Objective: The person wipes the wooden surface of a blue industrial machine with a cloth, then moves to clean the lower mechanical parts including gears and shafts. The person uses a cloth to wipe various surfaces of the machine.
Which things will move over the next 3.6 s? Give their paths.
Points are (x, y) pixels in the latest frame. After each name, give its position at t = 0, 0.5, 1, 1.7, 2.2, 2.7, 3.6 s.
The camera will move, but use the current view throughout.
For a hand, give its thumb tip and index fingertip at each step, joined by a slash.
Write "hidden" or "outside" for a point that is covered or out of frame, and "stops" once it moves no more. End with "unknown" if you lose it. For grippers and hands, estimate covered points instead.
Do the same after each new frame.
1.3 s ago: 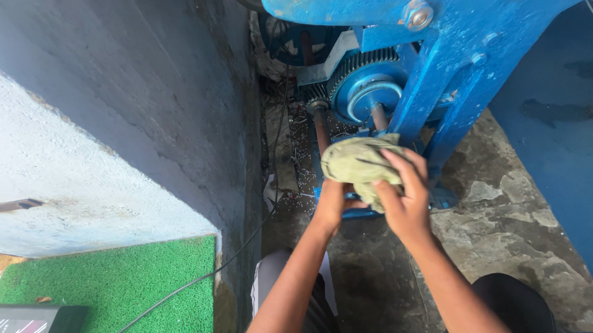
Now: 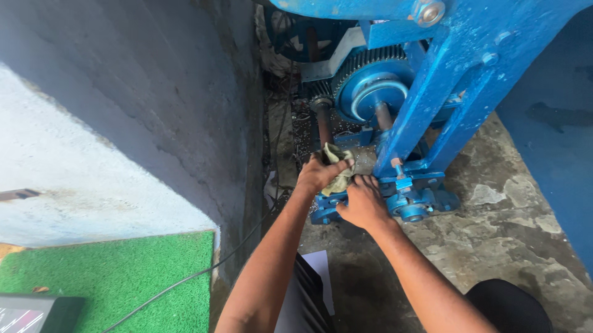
pale yellow-green cloth: (337, 169) (334, 164) (333, 158) (333, 144) (331, 129) (331, 116) (322, 126)
left hand: (349, 163)/(325, 160) (346, 165)/(316, 159) (342, 161)/(323, 158) (340, 140)/(310, 133) (341, 125)/(311, 122) (339, 111)/(307, 111) (331, 114)/(324, 121)
right hand: (339, 205)/(348, 190) (338, 202)/(347, 181) (335, 202)/(344, 180) (335, 197)/(341, 168) (335, 196)/(341, 164) (335, 194)/(342, 163) (335, 191)/(340, 159)

